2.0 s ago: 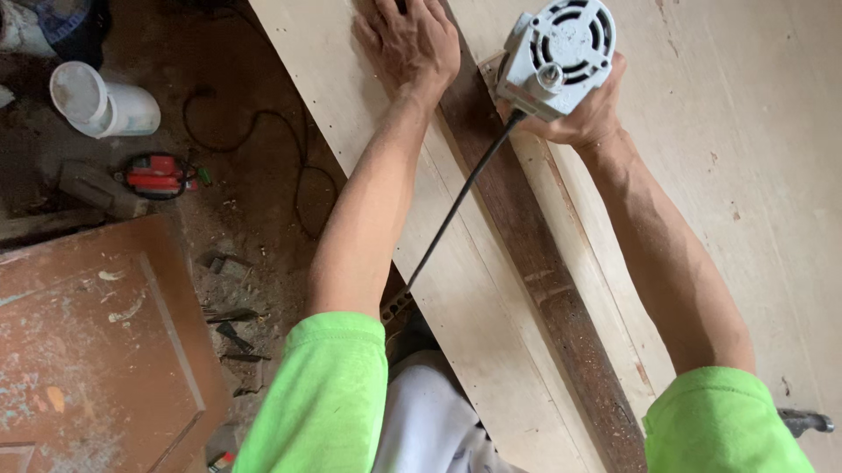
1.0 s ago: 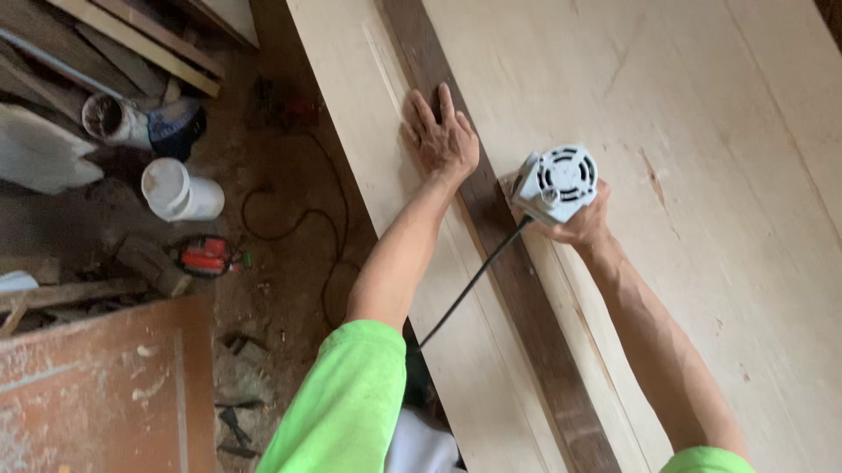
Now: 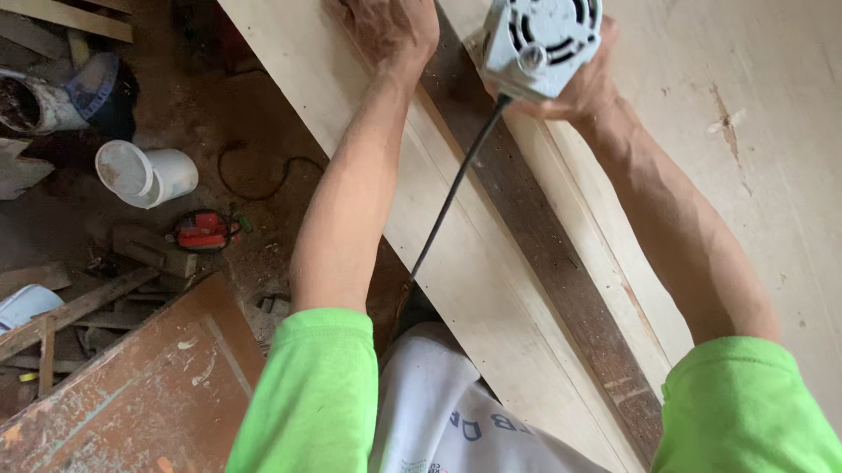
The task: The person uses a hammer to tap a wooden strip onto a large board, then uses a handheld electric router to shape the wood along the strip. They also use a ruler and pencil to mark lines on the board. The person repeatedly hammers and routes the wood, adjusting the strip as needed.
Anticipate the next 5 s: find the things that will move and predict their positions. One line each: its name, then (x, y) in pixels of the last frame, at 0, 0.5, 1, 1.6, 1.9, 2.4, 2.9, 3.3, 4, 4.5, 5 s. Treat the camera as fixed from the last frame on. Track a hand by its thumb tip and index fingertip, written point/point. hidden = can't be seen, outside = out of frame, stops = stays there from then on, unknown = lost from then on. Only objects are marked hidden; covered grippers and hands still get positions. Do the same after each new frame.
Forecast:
grey electric router: (542, 43) outside outside outside outside outside outside outside outside outside outside
right hand: (494, 98)/(517, 23) (473, 46)/outside (462, 15)/outside (476, 21)/outside (473, 5)/outside outside outside (482, 61)/outside outside outside (485, 65)/outside

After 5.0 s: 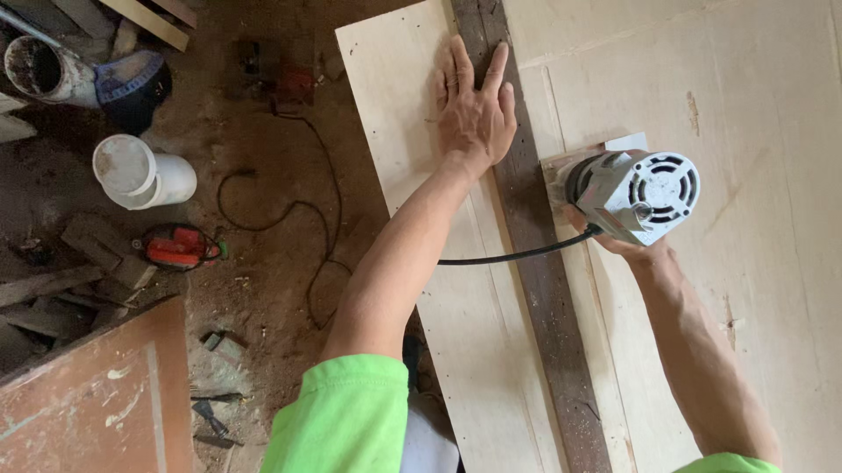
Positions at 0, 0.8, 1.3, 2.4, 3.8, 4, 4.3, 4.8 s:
grey electric router: (629, 194) (590, 33) (587, 32) (711, 350) hidden outside outside outside
long dark wooden strip: (537, 243) (537, 243) (537, 243) (537, 243) (537, 243) (537, 243) (537, 243) outside
left hand: (505, 85)/(498, 43) (508, 88)/(502, 46) (506, 88)/(501, 45) (598, 157)/(592, 127) outside outside outside outside
right hand: (566, 229)/(596, 166) (533, 78)/(570, 25) (538, 83)/(561, 41) (728, 437)/(816, 399) unknown

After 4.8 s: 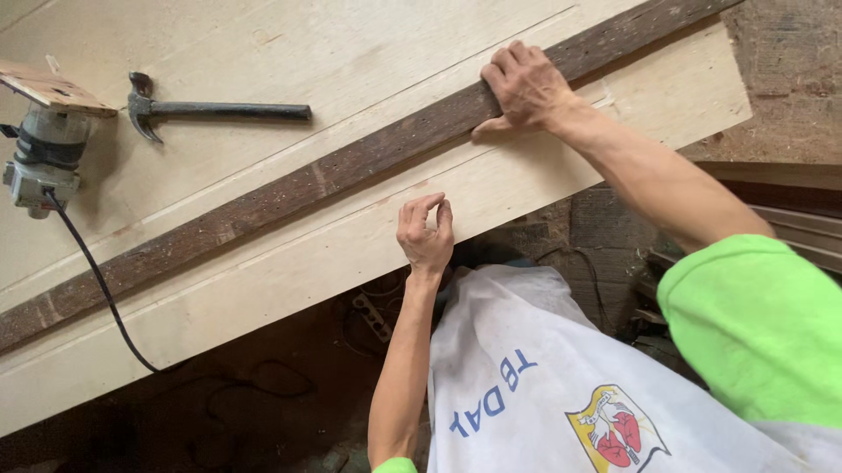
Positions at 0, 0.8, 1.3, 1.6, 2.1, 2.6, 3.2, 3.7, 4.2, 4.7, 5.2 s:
long dark wooden strip: (322, 177) (402, 136) (440, 105) (478, 47) (263, 103) (263, 103) (263, 103) (263, 103) (52, 292) (57, 236) (79, 230)
left hand: (443, 203)/(439, 196) (691, 69)/outside (658, 48)/outside (667, 9)/outside (569, 112)/(542, 106) (403, 339)/(389, 338) (145, 416)/(141, 414) outside outside outside outside
right hand: (477, 140)/(496, 75) (718, 44)/outside (730, 3)/outside outside (562, 103)/(532, 68) (421, 308)/(388, 301) (130, 411)/(110, 402) outside outside outside outside

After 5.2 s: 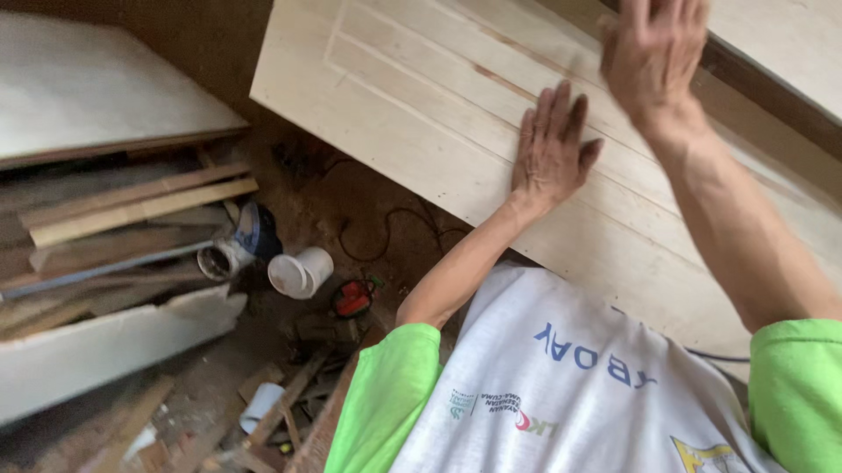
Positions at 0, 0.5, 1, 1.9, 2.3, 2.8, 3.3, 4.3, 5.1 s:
long dark wooden strip: (750, 79) (750, 79) (750, 79) outside outside outside stops
left hand: (598, 142)/(577, 95) (724, 216)/(745, 207) outside outside outside outside outside outside outside
right hand: (622, 25)/outside (806, 211)/(840, 211) outside outside outside outside outside outside outside

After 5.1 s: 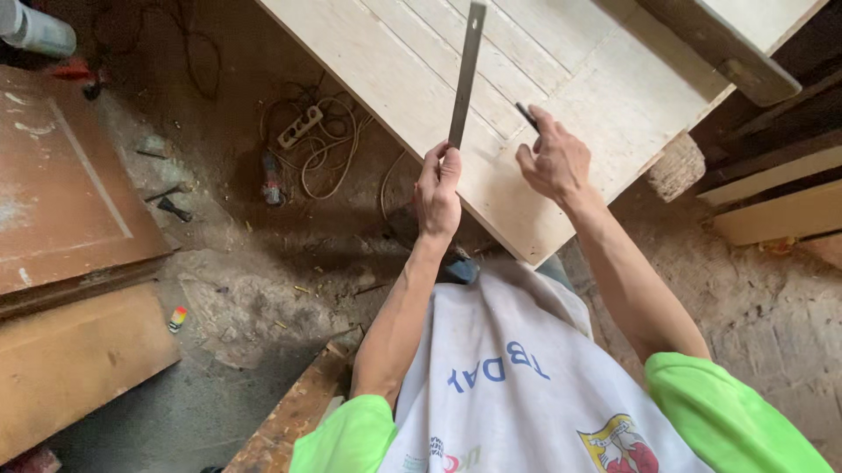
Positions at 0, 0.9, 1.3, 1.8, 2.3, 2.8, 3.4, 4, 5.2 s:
try square with red handle: (462, 105) (466, 164) (474, 152) (491, 140) (492, 130) (487, 137) (486, 138) (486, 136) (274, 131)
black pencil: (528, 117) (501, 124) (533, 99) (588, 58) (655, 15) (632, 12) (605, 38) (599, 47) (414, 107)
left hand: (446, 149)/(453, 140) (478, 176)/(452, 177) (485, 160)/(458, 158) (510, 141)/(483, 132) (509, 134)/(483, 116) (504, 142)/(482, 121) (501, 141)/(482, 119) (502, 142)/(483, 119) (281, 135)/(273, 119)
right hand: (527, 147)/(537, 109) (522, 138)/(505, 104) (560, 116)/(537, 84) (591, 71)/(582, 62) (644, 14)/(634, 28) (604, 21)/(596, 26) (571, 44)/(570, 40) (568, 48)/(566, 46) (382, 85)/(382, 93)

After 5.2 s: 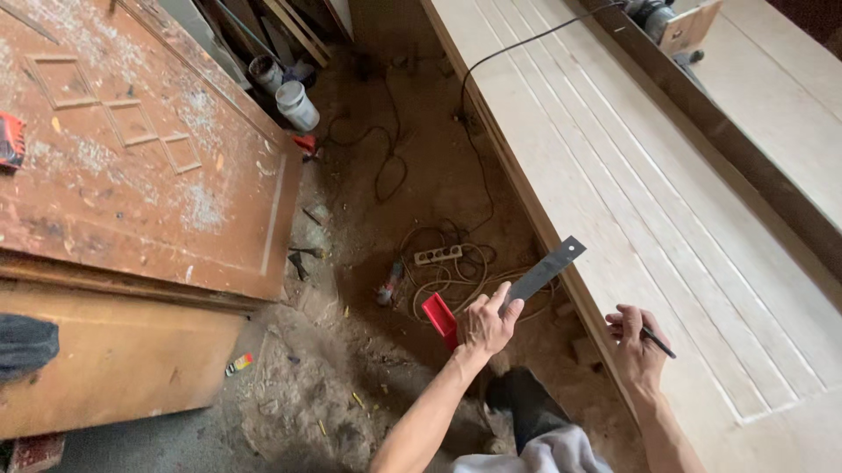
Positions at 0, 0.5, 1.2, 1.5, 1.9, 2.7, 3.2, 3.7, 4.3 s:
try square with red handle: (510, 294) (411, 126) outside outside outside outside outside stops
black pencil: (655, 340) (507, 126) outside outside outside outside stops
left hand: (520, 302)/(507, 281) (416, 129)/(409, 122) outside outside outside outside outside outside outside
right hand: (631, 308)/(618, 309) (486, 107)/(480, 114) outside outside outside outside stops

